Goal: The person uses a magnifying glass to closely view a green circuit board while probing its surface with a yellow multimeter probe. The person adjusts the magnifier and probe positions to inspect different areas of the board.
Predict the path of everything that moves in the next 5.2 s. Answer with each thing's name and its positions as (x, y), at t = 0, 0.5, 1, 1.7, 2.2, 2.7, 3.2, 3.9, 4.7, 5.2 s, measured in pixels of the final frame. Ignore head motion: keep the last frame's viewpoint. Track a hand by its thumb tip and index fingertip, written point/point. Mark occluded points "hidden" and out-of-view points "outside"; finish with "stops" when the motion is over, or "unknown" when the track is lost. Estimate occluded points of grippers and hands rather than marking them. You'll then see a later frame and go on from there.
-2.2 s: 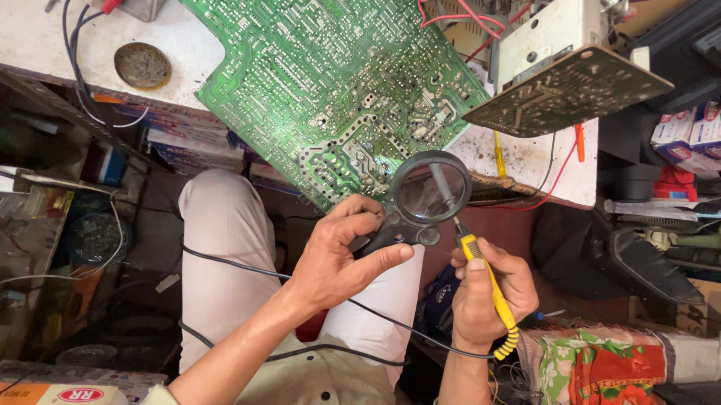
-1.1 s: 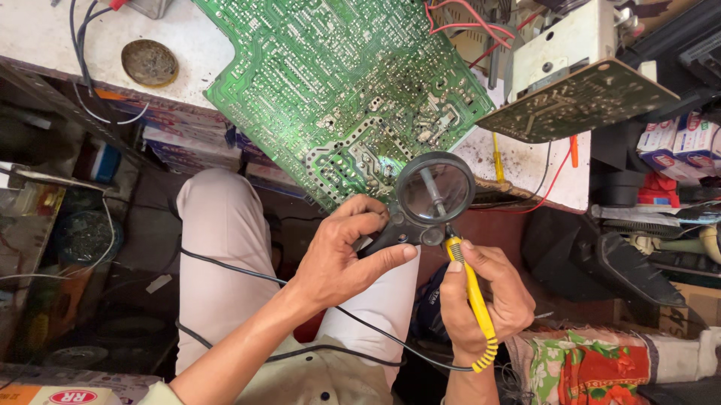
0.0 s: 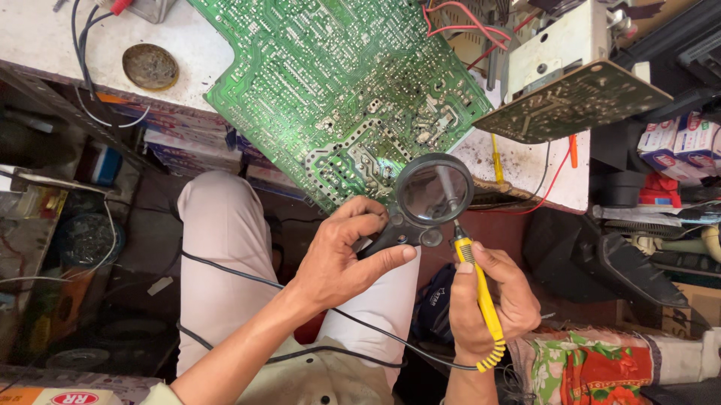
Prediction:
yellow probe tool with black cord: (478, 279) (473, 280) (472, 278) (493, 272) (499, 268) (489, 262) (487, 259) (486, 261) (487, 263) (496, 267)
right hand: (470, 258)/(479, 245) (464, 258)/(472, 244) (465, 257)/(472, 244) (495, 260)/(491, 249) (507, 256)/(498, 249) (495, 247)/(485, 243) (490, 240)/(481, 238) (491, 243)/(483, 241) (491, 244)/(484, 242) (503, 250)/(495, 250)

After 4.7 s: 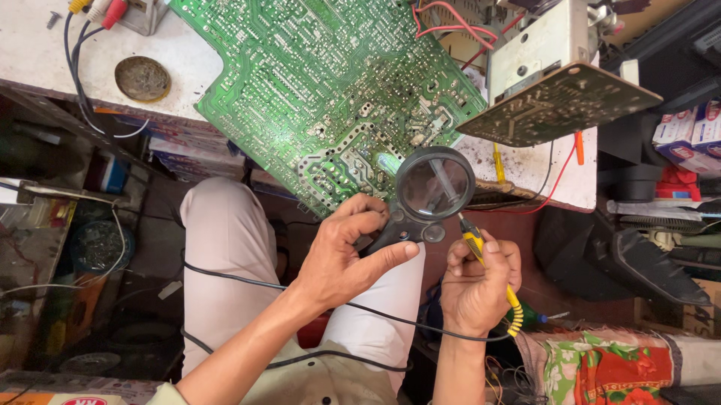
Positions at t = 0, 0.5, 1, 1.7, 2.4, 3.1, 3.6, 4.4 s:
black magnifying glass: (424, 201) (426, 202) (429, 202) (431, 207) (414, 196) stops
yellow probe tool with black cord: (490, 266) (499, 269) (502, 273) (498, 277) (494, 274) (491, 267) (491, 265) (483, 252)
right hand: (493, 246)/(487, 244) (506, 252)/(498, 251) (508, 255)/(499, 254) (504, 258)/(497, 256) (502, 259)/(493, 256) (491, 251)/(489, 246) (494, 251)/(490, 247) (484, 236)/(480, 231)

